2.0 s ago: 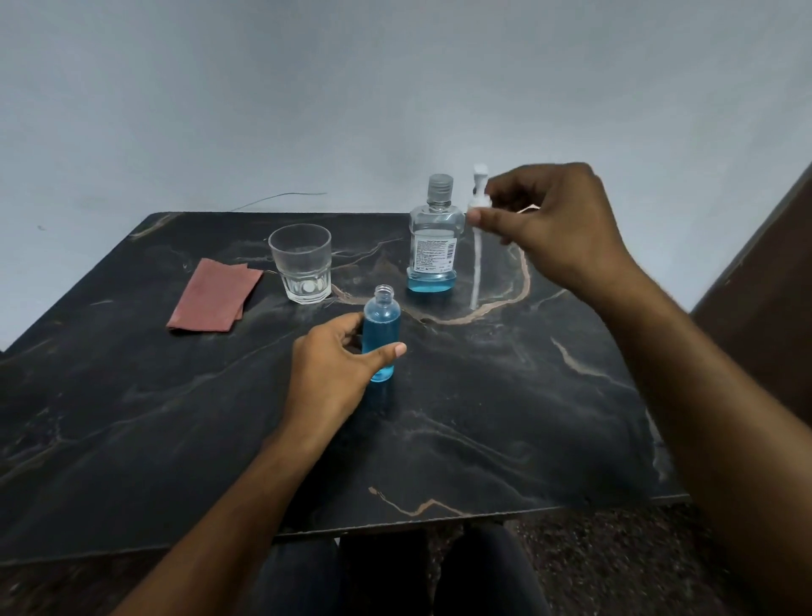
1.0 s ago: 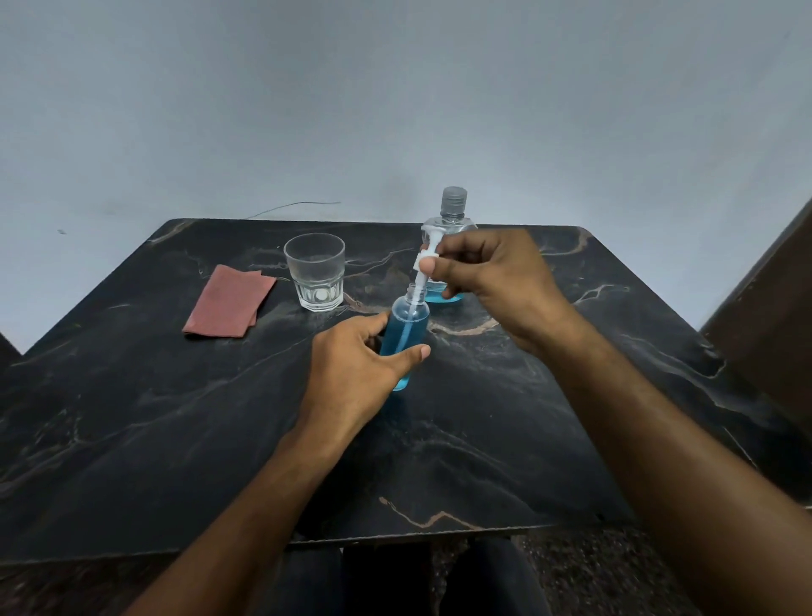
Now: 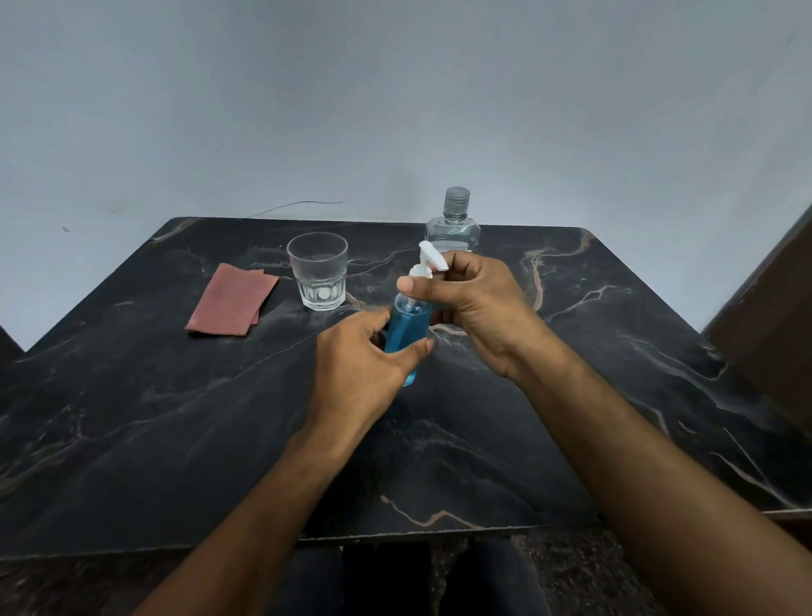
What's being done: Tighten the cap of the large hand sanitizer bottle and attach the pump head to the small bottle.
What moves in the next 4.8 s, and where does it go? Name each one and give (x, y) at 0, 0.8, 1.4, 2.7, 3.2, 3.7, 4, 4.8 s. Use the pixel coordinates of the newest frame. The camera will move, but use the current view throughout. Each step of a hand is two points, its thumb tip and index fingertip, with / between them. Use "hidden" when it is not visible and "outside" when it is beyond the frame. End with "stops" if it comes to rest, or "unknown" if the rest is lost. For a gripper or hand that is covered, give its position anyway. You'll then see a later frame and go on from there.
white pump head: (421, 268) (412, 265) (414, 263) (415, 261) (411, 260) (405, 263) (407, 260) (420, 253)
small bottle of blue liquid: (407, 334) (401, 334) (403, 331) (405, 333) (404, 332) (401, 332) (400, 328) (417, 320)
left hand: (431, 335)/(410, 321) (426, 332)/(409, 317) (429, 329)/(410, 324) (437, 329)/(411, 332) (436, 325)/(411, 321) (431, 326)/(409, 325) (431, 325)/(405, 329) (412, 329)/(393, 311)
right hand: (405, 290)/(414, 278) (399, 285)/(412, 278) (403, 282)/(413, 271) (392, 274)/(415, 277) (396, 276)/(409, 271) (394, 276)/(402, 275) (392, 271)/(393, 274) (404, 295)/(402, 270)

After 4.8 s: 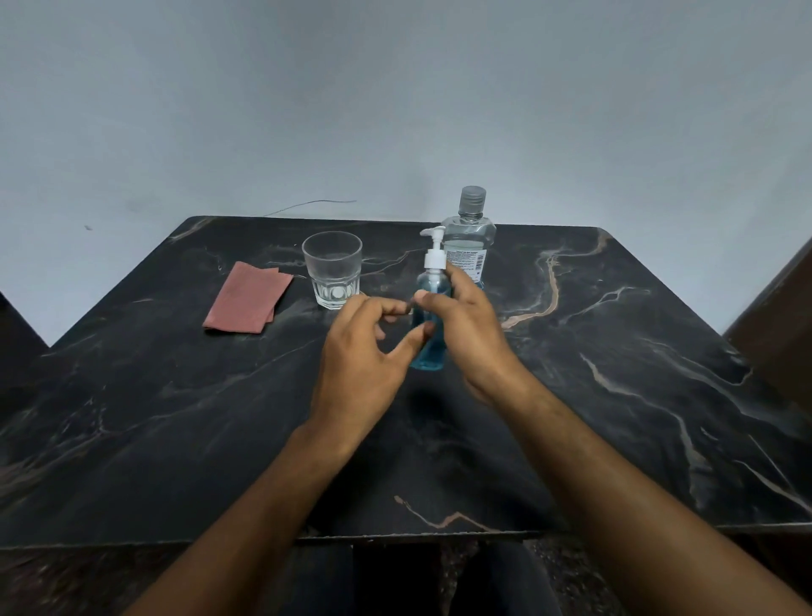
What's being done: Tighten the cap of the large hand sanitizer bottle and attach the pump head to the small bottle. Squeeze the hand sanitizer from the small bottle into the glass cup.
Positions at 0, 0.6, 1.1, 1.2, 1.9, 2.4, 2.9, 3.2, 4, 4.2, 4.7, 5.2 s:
white pump head: (435, 253) (434, 268) (447, 274) (457, 279) (462, 301) (454, 303) (455, 297) (456, 300) (455, 301) (455, 300) (460, 293) (459, 292)
small bottle of blue liquid: (431, 320) (443, 336) (461, 341) (472, 345) (483, 362) (477, 365) (476, 359) (477, 360) (475, 361) (476, 360) (476, 358) (465, 358)
clear glass cup: (334, 269) (333, 269) (338, 278) (347, 286) (393, 325) (393, 327) (390, 324) stops
left hand: (427, 329)/(408, 311) (365, 279)/(291, 254) (370, 282)/(325, 256) (379, 295)/(336, 261) (417, 361)/(393, 291) (418, 365)/(394, 292) (416, 361)/(390, 291) (413, 360)/(388, 292) stops
right hand: (419, 295)/(417, 270) (415, 314)/(430, 256) (438, 323)/(445, 238) (447, 327)/(451, 247) (456, 350)/(450, 281) (448, 354)/(444, 276) (448, 348)/(444, 265) (452, 347)/(445, 276) (452, 348)/(447, 278) (449, 349)/(445, 272) (451, 341)/(457, 256) (442, 334)/(468, 250)

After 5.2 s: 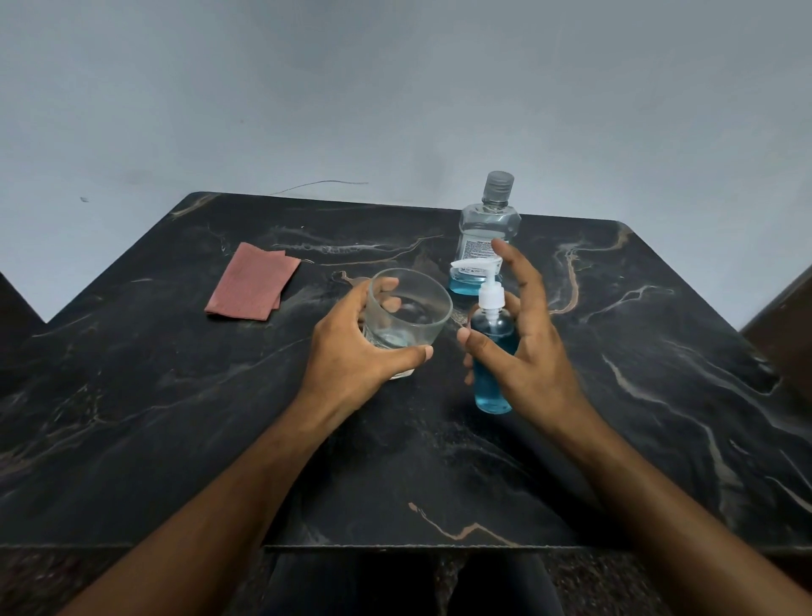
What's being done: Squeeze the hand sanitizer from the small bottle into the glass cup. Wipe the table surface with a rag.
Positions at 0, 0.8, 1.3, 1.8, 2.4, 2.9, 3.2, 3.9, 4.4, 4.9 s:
white pump head: (491, 288) (488, 299) (483, 312) (445, 239) (412, 214) stops
small bottle of blue liquid: (492, 359) (477, 369) (481, 380) (426, 293) (408, 262) stops
clear glass cup: (405, 319) (340, 253) stops
folded pink rag: (251, 283) (251, 283) (251, 283) (251, 283) (250, 275) (258, 279) (310, 344) (446, 379) (416, 350) (438, 359)
left hand: (431, 354)/(401, 283) (367, 266)/(328, 227) (366, 271)/(334, 235) (358, 286)/(312, 242) (265, 284)/(273, 269) (258, 297)/(248, 310) (332, 355)/(328, 362) (351, 271)/(389, 301) (404, 328)/(412, 308) (396, 348)/(389, 308)
right hand: (464, 331)/(500, 242) (452, 338)/(474, 275) (449, 354)/(454, 313) (410, 275)/(428, 246) (387, 252)/(412, 224) (402, 321)/(400, 297) (378, 385)/(344, 302) (445, 331)/(413, 318) (392, 371)/(370, 342) (433, 369)/(413, 337)

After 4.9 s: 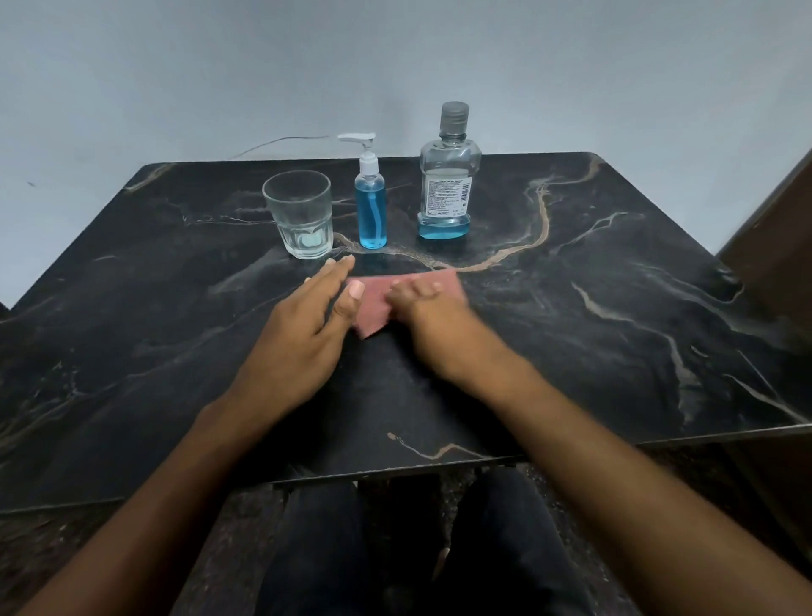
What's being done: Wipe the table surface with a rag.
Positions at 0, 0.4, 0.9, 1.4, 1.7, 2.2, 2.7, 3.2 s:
folded pink rag: (406, 297) (448, 279) (473, 293) (446, 327) (381, 363) (347, 324) (373, 354) (305, 304)
left hand: (360, 288)/(353, 254) (328, 305)/(326, 272) (337, 307)/(324, 274) (340, 311)/(326, 274) (327, 301)/(313, 267) (313, 293)/(293, 261) (322, 316)/(306, 282) (231, 301)/(227, 277)
right hand: (407, 312)/(385, 284) (453, 289)/(436, 268) (488, 307)/(462, 278) (467, 341)/(435, 309) (386, 379)/(356, 358) (347, 340)/(320, 318) (374, 373)/(344, 343) (329, 290)/(318, 290)

